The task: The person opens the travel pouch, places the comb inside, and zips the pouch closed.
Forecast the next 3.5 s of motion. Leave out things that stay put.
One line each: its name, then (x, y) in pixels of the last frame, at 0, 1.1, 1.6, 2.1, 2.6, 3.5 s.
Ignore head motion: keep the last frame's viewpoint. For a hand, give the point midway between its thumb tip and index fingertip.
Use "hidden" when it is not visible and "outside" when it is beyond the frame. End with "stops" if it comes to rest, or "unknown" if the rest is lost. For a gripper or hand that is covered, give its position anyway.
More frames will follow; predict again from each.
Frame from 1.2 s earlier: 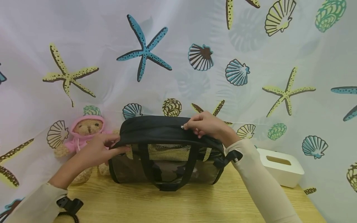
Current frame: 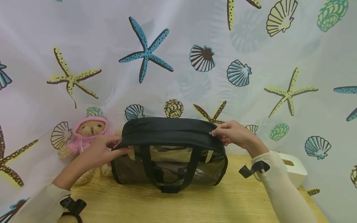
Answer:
left hand: (119, 147) (124, 147) (124, 147) (118, 143) (141, 162) unknown
right hand: (201, 132) (215, 143) (215, 154) (212, 153) (210, 155) unknown

